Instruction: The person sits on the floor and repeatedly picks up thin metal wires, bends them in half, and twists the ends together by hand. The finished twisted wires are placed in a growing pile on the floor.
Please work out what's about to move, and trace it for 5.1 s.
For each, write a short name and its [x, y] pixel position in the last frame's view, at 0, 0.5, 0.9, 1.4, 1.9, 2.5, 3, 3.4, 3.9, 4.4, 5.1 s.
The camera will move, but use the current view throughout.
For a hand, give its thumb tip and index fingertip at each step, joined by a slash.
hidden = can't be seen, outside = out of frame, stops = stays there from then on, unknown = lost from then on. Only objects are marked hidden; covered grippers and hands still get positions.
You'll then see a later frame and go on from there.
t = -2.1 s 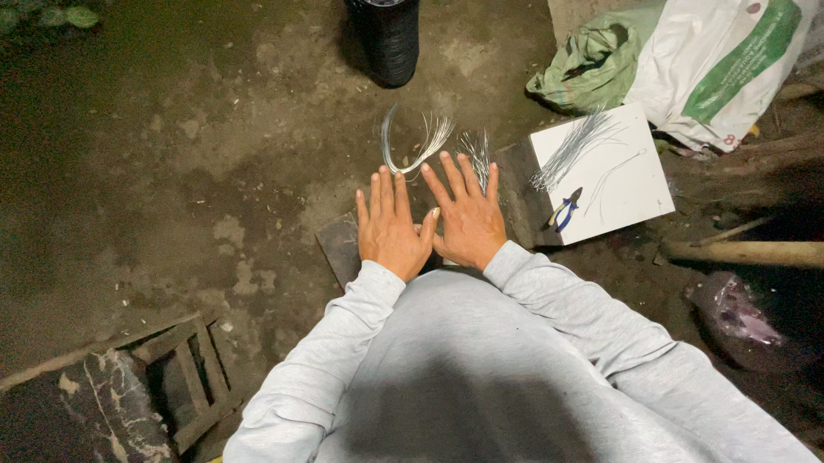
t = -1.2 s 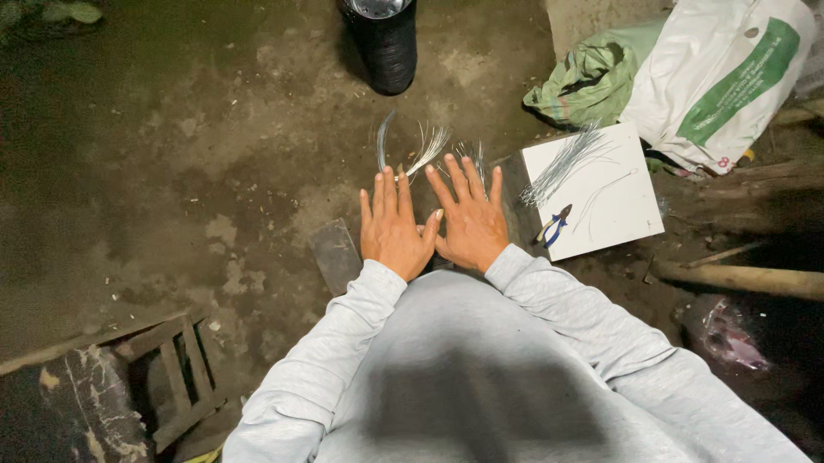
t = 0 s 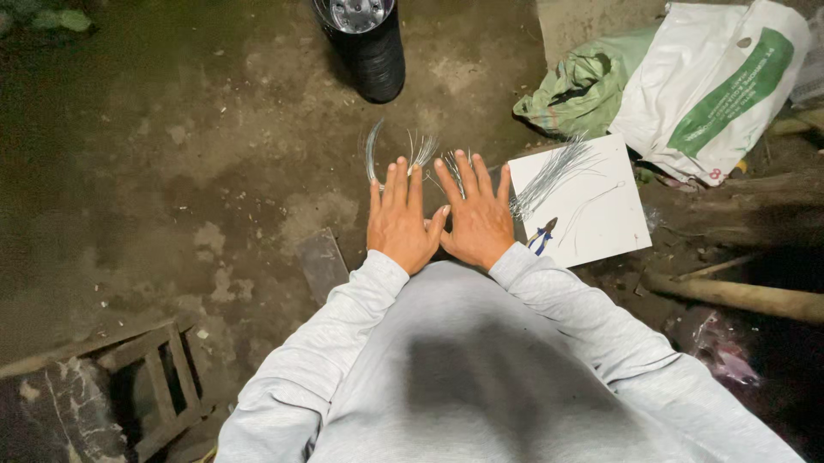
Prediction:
thin silver wire: hidden hidden hidden hidden hidden hidden [429, 106] [458, 119] [507, 139] [517, 118] [487, 164]
left hand: [445, 209]/[414, 166] [468, 196]/[457, 149] [461, 176]/[448, 167] [392, 158]/[391, 155] [399, 144]/[389, 122] [412, 121]/[408, 117] [421, 127]/[421, 124] [471, 126]/[466, 123] [493, 140]/[496, 135] [467, 26]/[451, 11] [481, 93]/[489, 95]
right hand: [439, 215]/[440, 161] [441, 198]/[453, 154] [445, 196]/[448, 183] [495, 188]/[511, 174] [470, 202]/[505, 183] [507, 172]/[519, 160] [506, 137]/[519, 113] [496, 129]/[503, 122] [524, 130]/[532, 119] [563, 93]/[566, 86] [482, 181]/[487, 175]

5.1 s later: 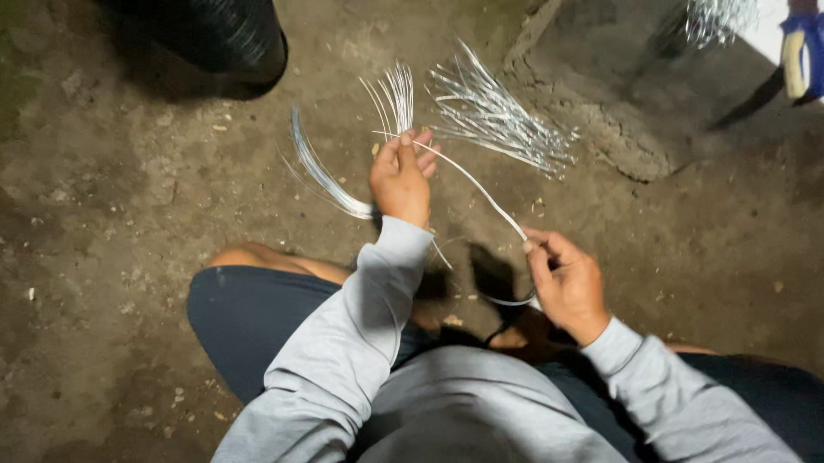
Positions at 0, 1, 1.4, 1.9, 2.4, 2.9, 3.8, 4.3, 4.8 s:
thin silver wire: [510, 221] [501, 230] [456, 274] [443, 237] [440, 233] [442, 234] [470, 200] [468, 215] [461, 205]
left hand: [406, 139]/[413, 131] [491, 239]/[491, 229] [437, 190]/[449, 184] [387, 176]/[399, 170] [320, 182]/[332, 180] [295, 194]/[308, 192] [485, 240]/[477, 232] [496, 242]/[496, 237] [494, 245]/[498, 242]
right hand: [532, 250]/[526, 235] [510, 227]/[514, 215] [473, 256]/[474, 236] [471, 260]/[472, 254] [529, 258]/[533, 252] [549, 257]/[556, 253] [528, 236]/[526, 237] [505, 251]/[498, 251] [507, 253]/[500, 257]

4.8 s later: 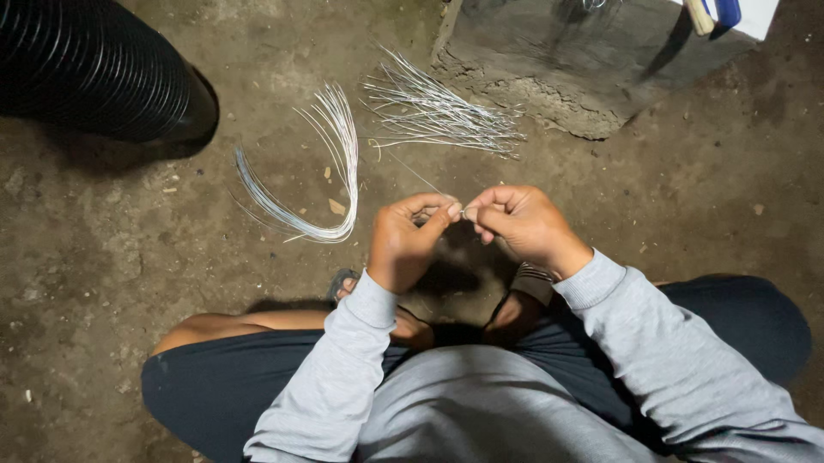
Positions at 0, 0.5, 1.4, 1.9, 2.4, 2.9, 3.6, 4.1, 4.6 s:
thin silver wire: [412, 172] [444, 183] [405, 113] [370, 93] [445, 165] [431, 163] [439, 172] [504, 100] hidden
left hand: [452, 208]/[458, 204] [461, 210]/[456, 227] [462, 217]/[463, 227] [464, 221]/[461, 221] [462, 219]/[464, 232] [458, 220]/[457, 202] [349, 197]/[351, 192] [323, 183]/[324, 170] [355, 219]/[345, 225]
right hand: [472, 213]/[467, 219] [475, 226]/[487, 227] [478, 218]/[476, 219] [482, 219]/[475, 226] [479, 233]/[482, 228] [479, 218]/[480, 210] [544, 153]/[542, 153] [559, 122]/[555, 123] [536, 154]/[534, 147]

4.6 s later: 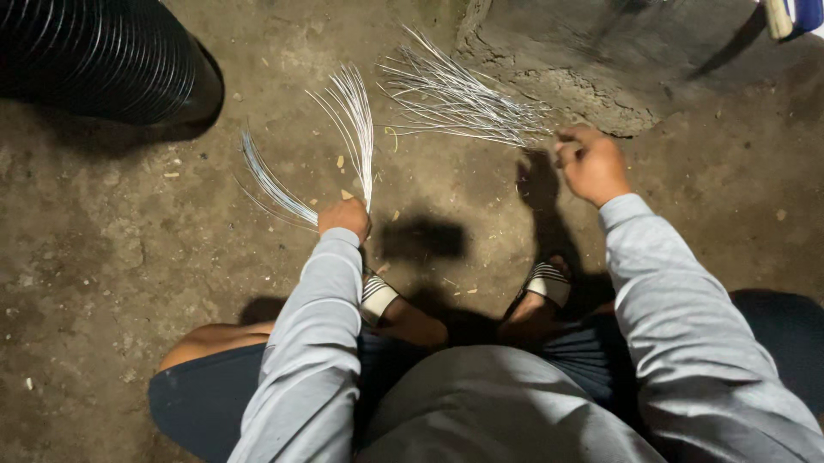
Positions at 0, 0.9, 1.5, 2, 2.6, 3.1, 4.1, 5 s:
thin silver wire: hidden hidden [346, 151] [493, 222] [524, 212] [518, 228] [423, 285] [468, 186]
left hand: [366, 206]/[355, 212] [351, 211]/[349, 212] [365, 158]/[355, 163] [489, 251]/[503, 231] [370, 154]/[327, 151] [341, 158]/[325, 158] [361, 136]/[368, 124] [460, 189]/[457, 174]
right hand: [564, 147]/[562, 138] [477, 265]/[462, 242] [476, 253]/[472, 236] [505, 183]/[495, 164] [524, 176]/[515, 146] [527, 176]/[517, 147] [453, 272]/[448, 269] [476, 195]/[472, 166]

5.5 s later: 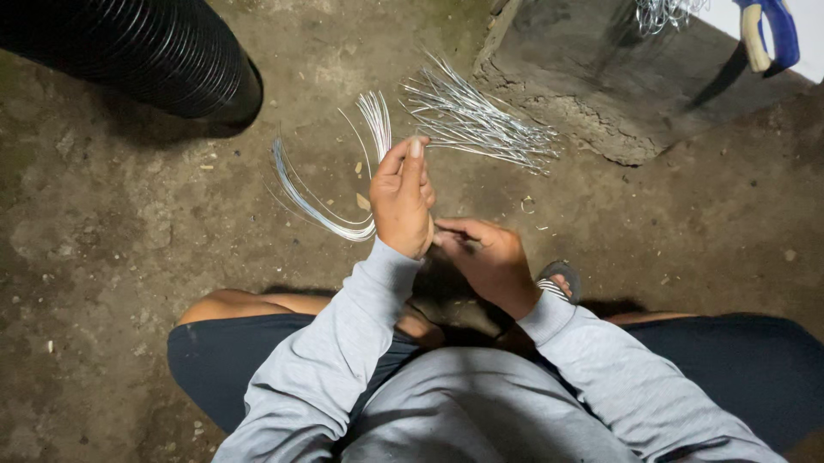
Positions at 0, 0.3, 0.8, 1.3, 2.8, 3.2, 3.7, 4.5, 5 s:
thin silver wire: [433, 225] [432, 221] [412, 190] [401, 186] [373, 248] [380, 227] [379, 228] [464, 167] [499, 217]
left hand: [414, 150]/[428, 144] [399, 142]/[414, 135] [311, 115]/[324, 105] [260, 112]/[273, 106] [485, 207]/[490, 201] [478, 201]/[483, 198] [479, 202]/[484, 200] [488, 209]/[484, 223] [494, 216]/[491, 217]
right hand: [442, 239]/[441, 221] [442, 237]/[443, 225] [497, 221]/[502, 214] [531, 215]/[534, 209] [498, 212]/[492, 213] [502, 207]/[493, 211] [501, 206]/[495, 209] [502, 226]/[502, 218] [514, 220]/[508, 230]

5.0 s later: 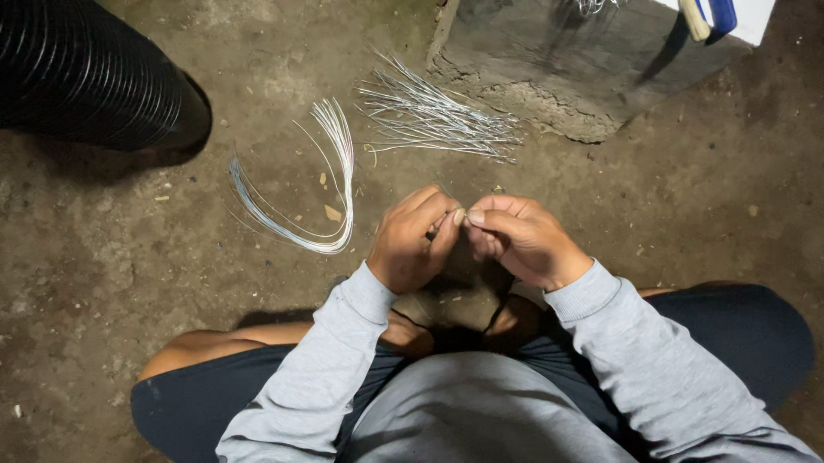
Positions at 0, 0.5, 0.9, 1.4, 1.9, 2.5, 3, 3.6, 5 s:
thin silver wire: [463, 213] [462, 223] [363, 82] [450, 179] [462, 211] [478, 220] [464, 183] hidden hidden
left hand: [457, 214]/[454, 215] [456, 216]/[455, 228] [462, 218]/[458, 218] [458, 221]/[458, 234] [459, 221]/[465, 197] [463, 229]/[467, 222] [388, 214]/[389, 209] [344, 230]/[334, 221] [340, 233]/[340, 234]
right hand: [480, 214]/[475, 225] [478, 231]/[473, 222] [484, 215]/[474, 220] [471, 229]/[477, 225] [476, 215]/[479, 209] [504, 207]/[506, 217] [596, 130]/[596, 143] [555, 121]/[545, 129] [453, 226]/[453, 215]

